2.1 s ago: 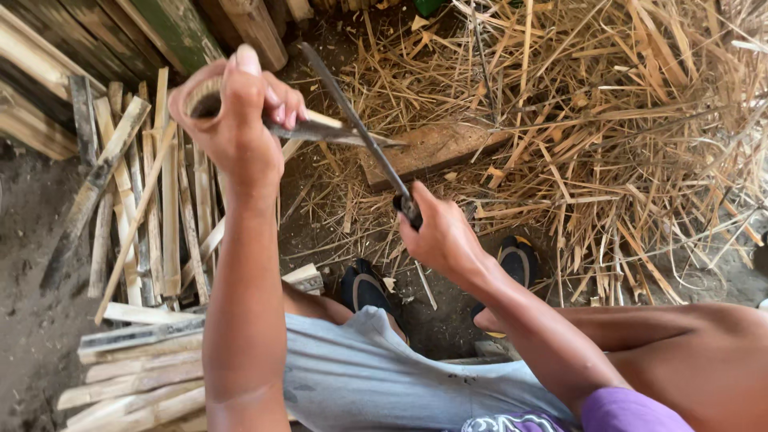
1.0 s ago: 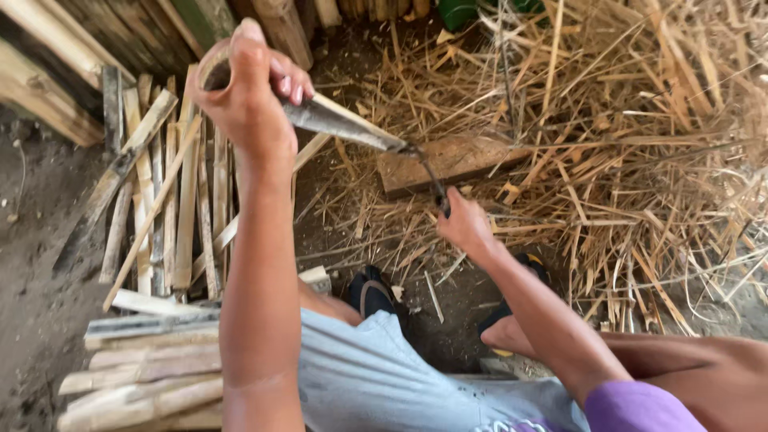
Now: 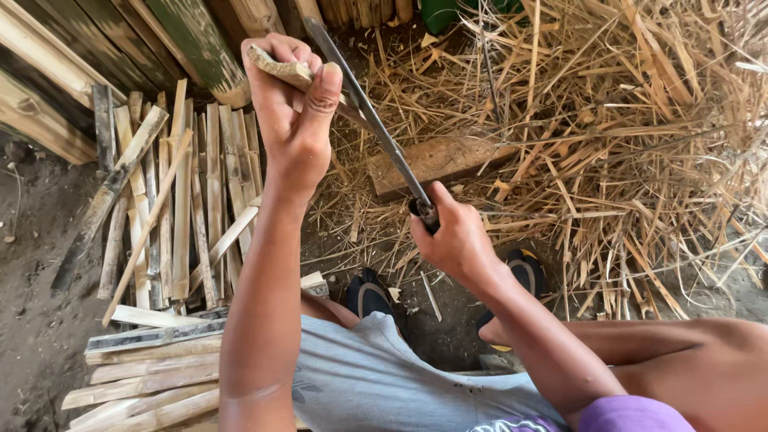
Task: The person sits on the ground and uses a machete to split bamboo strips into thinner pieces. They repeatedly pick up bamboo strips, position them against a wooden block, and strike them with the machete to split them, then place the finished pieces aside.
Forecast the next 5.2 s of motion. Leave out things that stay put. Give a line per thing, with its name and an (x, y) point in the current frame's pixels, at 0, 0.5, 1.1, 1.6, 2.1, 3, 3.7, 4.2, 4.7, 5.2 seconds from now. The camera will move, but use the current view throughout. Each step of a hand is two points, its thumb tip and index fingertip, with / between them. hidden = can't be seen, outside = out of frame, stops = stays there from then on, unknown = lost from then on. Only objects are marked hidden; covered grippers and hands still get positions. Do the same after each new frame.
machete: (378, 130) (403, 161) (421, 180) (369, 127) (384, 138) (419, 187) (490, 193) (465, 196) (385, 162) (387, 177)
wide pale bamboo strip: (342, 102) (312, 98) (311, 106) (325, 109) (323, 102) (326, 119) (393, 217) (329, 105) (317, 135) (322, 140)
left hand: (331, 71)/(296, 76) (282, 54)/(260, 56) (274, 62)/(258, 66) (306, 62)/(281, 67) (291, 55)/(261, 52) (284, 42)/(257, 37) (415, 156)/(417, 157) (368, 94)/(371, 98) (246, 97)/(259, 112) (239, 103)/(257, 122)
right hand: (418, 215)/(429, 206) (419, 211)/(430, 207) (435, 224)/(439, 219) (395, 214)/(404, 208) (407, 212)/(415, 205) (427, 224)/(436, 213) (478, 230)/(483, 228) (455, 246)/(471, 229) (413, 230)/(421, 220) (410, 216)/(418, 205)

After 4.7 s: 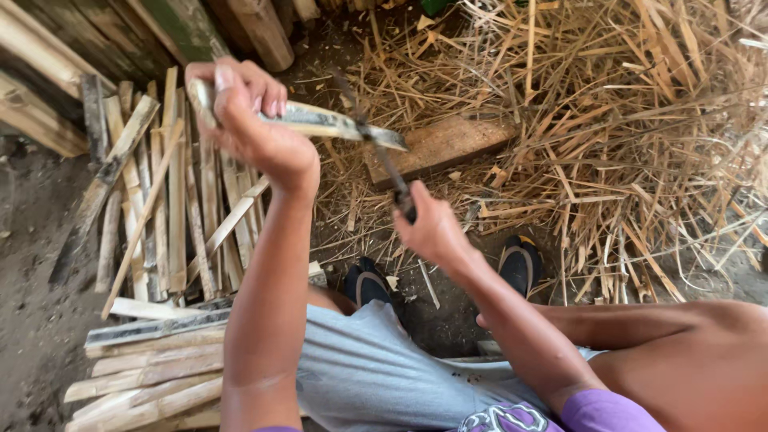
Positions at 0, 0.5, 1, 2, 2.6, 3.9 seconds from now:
machete: (378, 150) (381, 165) (412, 171) (381, 146) (376, 146) (386, 156)
left hand: (231, 80)/(245, 96) (224, 86)/(244, 107) (199, 76)/(224, 101) (208, 83)/(223, 99) (200, 80)/(212, 98) (220, 50)/(245, 96)
right hand: (407, 219)/(414, 209) (403, 205)/(412, 194) (413, 204)/(426, 183) (393, 205)/(402, 193) (405, 203)/(414, 190) (418, 225)/(429, 205)

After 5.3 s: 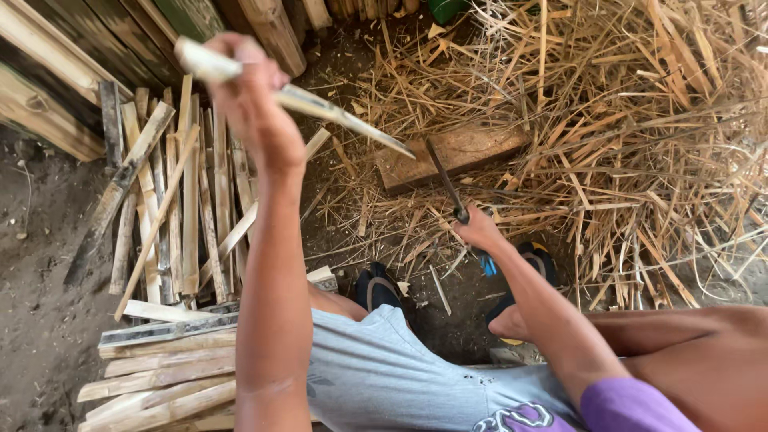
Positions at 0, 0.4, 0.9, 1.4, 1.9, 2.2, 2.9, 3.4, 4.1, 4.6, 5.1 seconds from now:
machete: (448, 186) (382, 111) (395, 134) (388, 110) (414, 142) (428, 173) (244, 234) (209, 317) (237, 239) (279, 172) (407, 157)
wide pale bamboo strip: (312, 106) (346, 81) (338, 94) (342, 90) (339, 92) (331, 101) (145, 279) (171, 351) (185, 343) stops
gray-stained bamboo strip: (209, 222) (209, 222) (209, 222) (209, 222) (209, 222) (209, 222) (209, 222) (209, 222) (206, 224) (213, 180) (259, 158)
left hand: (255, 54)/(254, 61) (347, 55)/(320, 58) (307, 40)/(285, 43) (342, 43)/(308, 39) (305, 16)/(257, 0) (302, 32)/(266, 32) (181, 273)/(174, 278) (206, 340)/(173, 371) (225, 282)/(217, 280) (168, 180)/(171, 186) unknown
right hand: (458, 227)/(466, 218) (427, 208)/(439, 201) (432, 212)/(440, 201) (429, 207)/(441, 199) (431, 205)/(441, 195) (439, 212)/(446, 204) (298, 269)/(299, 249) (261, 324)/(251, 301) (274, 269)/(280, 259) (313, 227)/(328, 217) (414, 209)/(428, 198)

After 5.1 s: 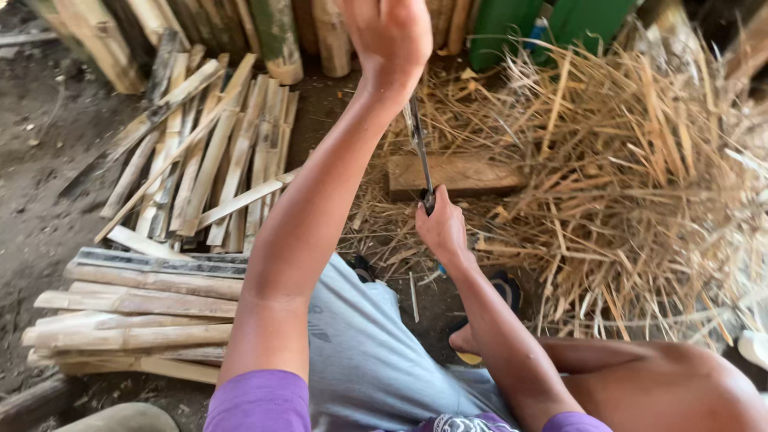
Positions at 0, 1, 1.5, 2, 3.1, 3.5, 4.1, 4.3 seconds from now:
machete: (424, 158) (433, 137) (425, 118) (431, 178) (442, 161) (414, 129) (440, 173) (421, 155)
gray-stained bamboo strip: (304, 116) (414, 94) (413, 100) (397, 105) (432, 101) (409, 92) (392, 84) (396, 84)
right hand: (418, 204)/(432, 199) (437, 214)/(448, 212) (430, 200)/(444, 191) (432, 214)/(449, 197) (439, 207)/(452, 202) (430, 204)/(443, 192) (436, 214)/(451, 201) (431, 211)/(450, 196)

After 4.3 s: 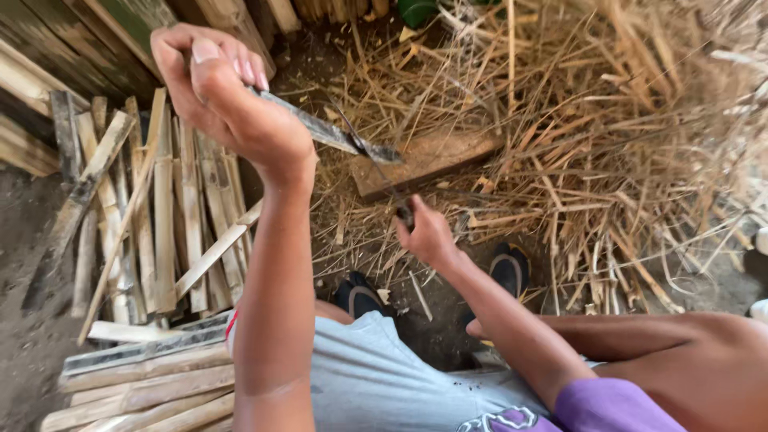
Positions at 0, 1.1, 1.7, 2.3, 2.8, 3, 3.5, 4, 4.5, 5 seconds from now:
machete: (374, 166) (371, 153) (349, 150) (391, 185) (410, 185) (418, 196) (362, 135) (414, 166) (412, 171) (427, 183)
gray-stained bamboo strip: (312, 126) (334, 145) (325, 134) (322, 144) (310, 136) (294, 112) (351, 135) (338, 132) (322, 126) (302, 131)
left hand: (202, 60)/(226, 68) (259, 108)/(280, 108) (225, 83)/(249, 84) (209, 64)/(242, 69) (200, 67)/(228, 71) (167, 68)/(199, 56) (278, 72)/(319, 111) (233, 59)/(282, 109) (188, 46)/(244, 96) (158, 41)/(209, 83)
right hand: (404, 223)/(418, 199) (398, 227)/(407, 212) (395, 215)/(403, 200) (397, 220)/(407, 198) (414, 227)/(424, 211) (423, 228)/(430, 220) (407, 227)/(421, 217) (425, 228)/(432, 218) (420, 224)/(427, 217) (436, 217)/(443, 205)

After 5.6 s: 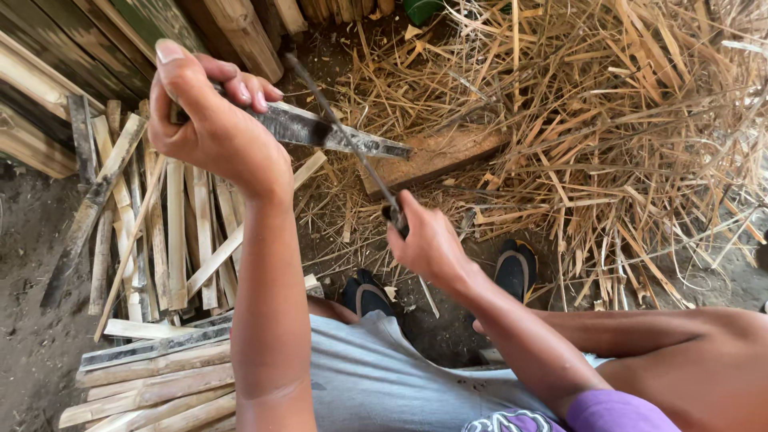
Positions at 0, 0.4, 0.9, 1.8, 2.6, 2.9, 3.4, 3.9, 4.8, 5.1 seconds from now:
machete: (350, 146) (382, 165) (434, 187) (407, 179) (426, 188) (381, 126) (398, 156) (402, 160) (425, 184) (450, 187)
gray-stained bamboo strip: (300, 128) (298, 132) (309, 112) (297, 99) (309, 106) (344, 119) (331, 114) (325, 106) (319, 101) (373, 114)
left hand: (162, 54)/(228, 88) (143, 51)/(197, 84) (252, 41)/(243, 32) (271, 30)/(241, 37) (281, 31)/(249, 33) (331, 46)/(299, 49) (299, 33)/(273, 44) (288, 15)/(261, 22) (270, 38)/(241, 18) (345, 116)/(354, 141)
right hand: (395, 225)/(403, 209) (410, 212)/(418, 196) (442, 222)/(447, 215) (418, 222)/(428, 211) (437, 228)/(445, 217) (414, 221)/(424, 212) (420, 224)/(428, 220) (420, 222)/(428, 217) (440, 229)/(451, 212) (452, 226)/(459, 227)

